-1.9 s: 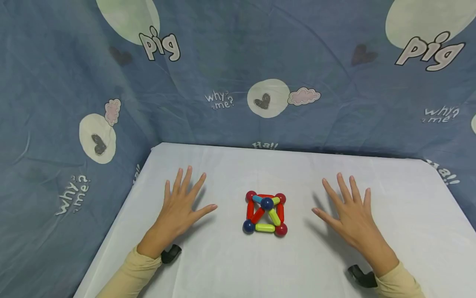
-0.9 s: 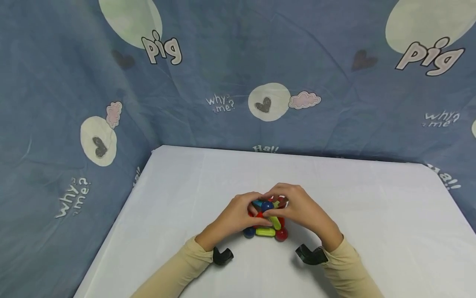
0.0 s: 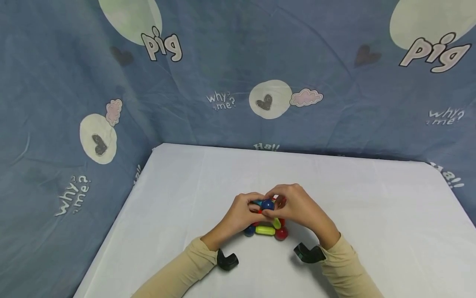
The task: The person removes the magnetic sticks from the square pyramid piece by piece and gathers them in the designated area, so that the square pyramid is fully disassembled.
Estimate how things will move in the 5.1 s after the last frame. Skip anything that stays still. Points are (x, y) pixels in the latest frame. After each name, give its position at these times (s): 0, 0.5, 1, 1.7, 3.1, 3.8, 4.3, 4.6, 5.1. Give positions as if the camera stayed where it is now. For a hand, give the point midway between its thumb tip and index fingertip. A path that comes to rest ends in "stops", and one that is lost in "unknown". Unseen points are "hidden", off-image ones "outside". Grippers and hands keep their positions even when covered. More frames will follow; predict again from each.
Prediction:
dark blue magnetic ball: (268, 205) (272, 195) (299, 177) (306, 182) (301, 182) stops
left hand: (264, 208) (263, 208) (264, 207) (264, 207) (264, 207) (263, 207) (257, 202) (247, 216) (249, 217)
right hand: (257, 206) (262, 196) (291, 176) (298, 180) (293, 179) (296, 175) (266, 214) stops

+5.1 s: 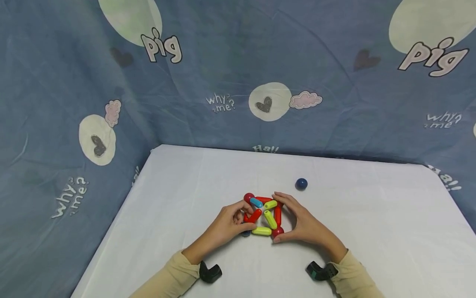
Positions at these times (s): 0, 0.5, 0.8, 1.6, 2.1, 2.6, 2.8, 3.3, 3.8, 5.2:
red magnetic stick: (254, 216) (251, 214) (253, 214) (216, 195) (201, 194) (199, 194) stops
left hand: (248, 220) (246, 217) (246, 216) (208, 197) (193, 194) (192, 194) (192, 194) (189, 194) (188, 193) (249, 201)

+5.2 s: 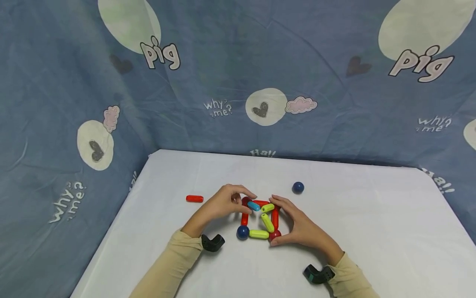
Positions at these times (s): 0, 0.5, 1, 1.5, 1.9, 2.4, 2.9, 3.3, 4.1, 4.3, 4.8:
light blue magnetic stick: (254, 205) (253, 205) (253, 205) (251, 202) (243, 198) (223, 190) (217, 200) (213, 203) (210, 206) stops
left hand: (247, 204) (248, 206) (248, 207) (246, 204) (237, 199) (218, 191) (212, 201) (207, 204) (203, 208) (205, 207) (223, 207)

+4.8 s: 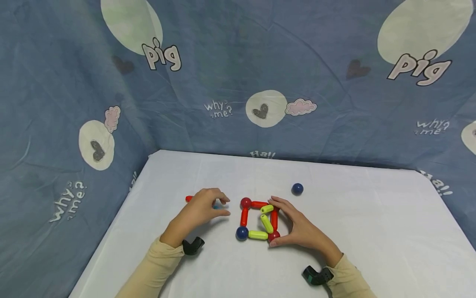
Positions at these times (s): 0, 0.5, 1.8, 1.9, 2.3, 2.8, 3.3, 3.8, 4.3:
lime green magnetic stick: (267, 223) (267, 223) (265, 226) (265, 226) (265, 226) (266, 225) (266, 226) (265, 216) (266, 213)
left hand: (223, 208) (249, 211) (261, 227) (261, 227) (262, 227) (263, 226) (262, 226) (258, 215) (256, 211)

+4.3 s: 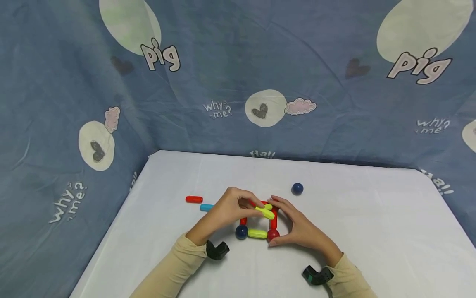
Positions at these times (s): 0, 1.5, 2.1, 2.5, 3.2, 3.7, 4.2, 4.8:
lime green magnetic stick: (266, 213) (182, 207) stops
left hand: (256, 211) (174, 203) (173, 204) (174, 205) (173, 201) (190, 196) (233, 196) (259, 204)

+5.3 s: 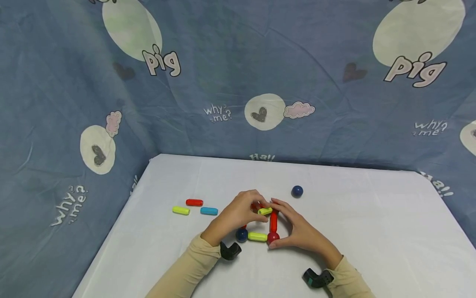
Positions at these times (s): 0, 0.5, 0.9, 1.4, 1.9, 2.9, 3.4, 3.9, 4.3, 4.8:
lime green magnetic stick: (265, 211) (265, 209) (265, 209) (269, 215) (267, 214) (238, 216) (210, 219) (201, 222) stops
left hand: (261, 213) (259, 212) (258, 211) (259, 216) (258, 214) (229, 217) (201, 219) (192, 223) stops

